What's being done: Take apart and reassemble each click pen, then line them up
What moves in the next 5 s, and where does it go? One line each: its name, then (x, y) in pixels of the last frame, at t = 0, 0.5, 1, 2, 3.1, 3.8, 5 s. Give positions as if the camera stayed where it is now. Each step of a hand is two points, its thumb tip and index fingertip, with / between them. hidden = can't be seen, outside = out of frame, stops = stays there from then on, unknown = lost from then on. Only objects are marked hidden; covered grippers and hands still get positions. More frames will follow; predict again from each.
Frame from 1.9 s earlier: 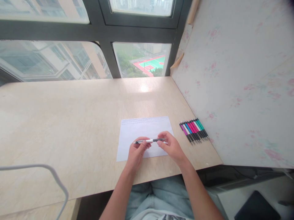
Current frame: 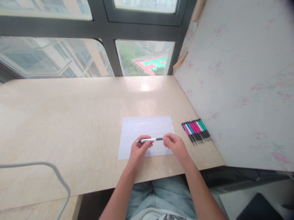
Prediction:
white pen barrel with black clicker: (147, 140) (146, 140) (146, 140) (135, 136) (137, 136) stops
black pen grip section: (161, 139) (161, 138) (161, 139) (167, 128) (164, 130) (165, 130) (161, 129)
thin ink refill: hidden hidden hidden (148, 133) (150, 133) (150, 133) (153, 140)
left hand: (150, 142)/(150, 139) (150, 141)/(149, 139) (148, 141)/(148, 139) (137, 138)/(137, 135) (138, 138)/(139, 135) (138, 138)/(139, 135) (141, 139)/(141, 137)
right hand: (164, 138)/(163, 142) (165, 137)/(164, 138) (165, 136)/(164, 143) (171, 131)/(171, 128) (164, 134)/(167, 135) (165, 134)/(167, 134) (158, 143)/(157, 143)

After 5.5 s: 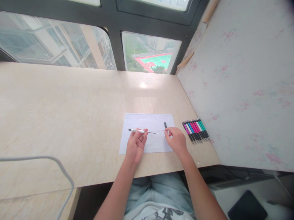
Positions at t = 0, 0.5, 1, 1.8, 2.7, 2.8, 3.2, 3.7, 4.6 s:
white pen barrel with black clicker: (136, 131) (140, 131) (136, 131) (143, 133) (142, 133) (142, 133) (141, 133) (143, 133) (152, 130)
thin ink refill: (150, 133) (154, 135) (160, 138) (161, 130) stops
left hand: (140, 131)/(140, 131) (142, 132)/(143, 131) (139, 131)/(139, 131) (145, 134)/(146, 134) (145, 134)/(146, 134) (146, 134)/(146, 134) (145, 134)/(146, 134) (148, 134)/(145, 128) (148, 136)/(144, 129)
right hand: (167, 133)/(166, 134) (164, 132)/(161, 135) (167, 144)/(166, 145) (161, 134)/(158, 137) (159, 132)/(154, 132) (159, 130)/(154, 130) (160, 129)/(155, 128) (164, 141)/(163, 138) (154, 136)/(156, 138)

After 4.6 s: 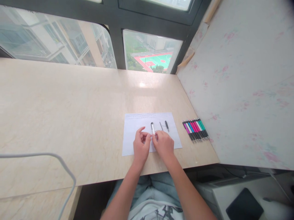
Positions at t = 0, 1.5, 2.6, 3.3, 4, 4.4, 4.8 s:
white pen barrel with black clicker: (153, 129) (152, 129) (152, 129) (152, 129) (152, 129) (151, 130) (149, 140)
left hand: (149, 135)/(145, 128) (156, 155)/(156, 160) (157, 154)/(156, 160) (157, 155)/(156, 160) (153, 154)/(156, 148) (154, 154)/(156, 147) (149, 143)/(145, 132)
right hand: (155, 135)/(156, 137) (159, 153)/(160, 161) (160, 153)/(160, 161) (159, 153)/(160, 161) (154, 137)/(157, 137) (153, 135)/(155, 137) (153, 149)/(154, 151)

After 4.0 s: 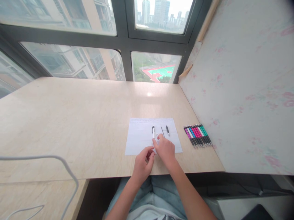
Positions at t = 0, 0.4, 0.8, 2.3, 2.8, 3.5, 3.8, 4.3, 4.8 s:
white pen barrel with black clicker: (153, 132) (153, 133) (149, 141) (142, 136) stops
small white plastic pen insert: (158, 134) (158, 134) (158, 134) (158, 136) (159, 134) (152, 139) (150, 138) hidden hidden
left hand: (153, 154)/(155, 149) (153, 154)/(156, 148) (149, 144)/(146, 134) (144, 138)/(144, 136) (144, 138)/(144, 136) (145, 139)/(144, 137) (144, 139)/(143, 138) (145, 139)/(143, 137) (147, 139)/(145, 137)
right hand: (155, 140)/(158, 140) (155, 138)/(157, 140) (152, 150)/(154, 152) (159, 136)/(159, 132) (159, 134)/(157, 136) (154, 139)/(152, 139) (152, 139)/(151, 140) (167, 135)/(166, 134) (165, 138)/(164, 135)

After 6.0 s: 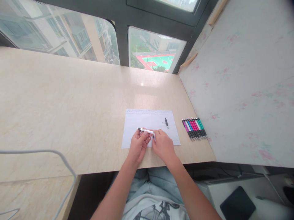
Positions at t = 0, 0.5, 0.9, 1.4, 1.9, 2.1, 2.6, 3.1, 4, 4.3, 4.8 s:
thin ink refill: (154, 138) (162, 130) (160, 134) (158, 134) (160, 136) (159, 136) (161, 138) (158, 135) (156, 134) stops
right hand: (155, 139)/(153, 136) (165, 130)/(164, 128) (158, 135)/(157, 134) (156, 135)/(155, 135) (157, 134)/(156, 138) (157, 135)/(157, 140) (155, 134)/(155, 142) (154, 138)/(153, 140) (167, 128)/(165, 126) (165, 123)/(163, 123) (162, 128)/(162, 128)

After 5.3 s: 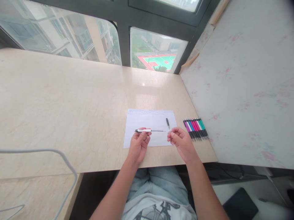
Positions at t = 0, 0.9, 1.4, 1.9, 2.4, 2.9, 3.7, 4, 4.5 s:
black pen grip section: (168, 123) (168, 123) (168, 123) (168, 123) (168, 123) (166, 123) (179, 133) (174, 134) (162, 135)
small metal spring: (169, 133) (165, 131) (163, 132) (163, 132) (165, 132) (165, 133) (167, 133) hidden hidden
right hand: (171, 134)/(172, 133) (168, 132)/(169, 132) (162, 133)/(164, 133) (162, 133)/(164, 133) (170, 130)/(169, 128) (169, 127)/(168, 126) (183, 135)/(181, 133) (178, 136)/(176, 134) (168, 137)/(165, 134)

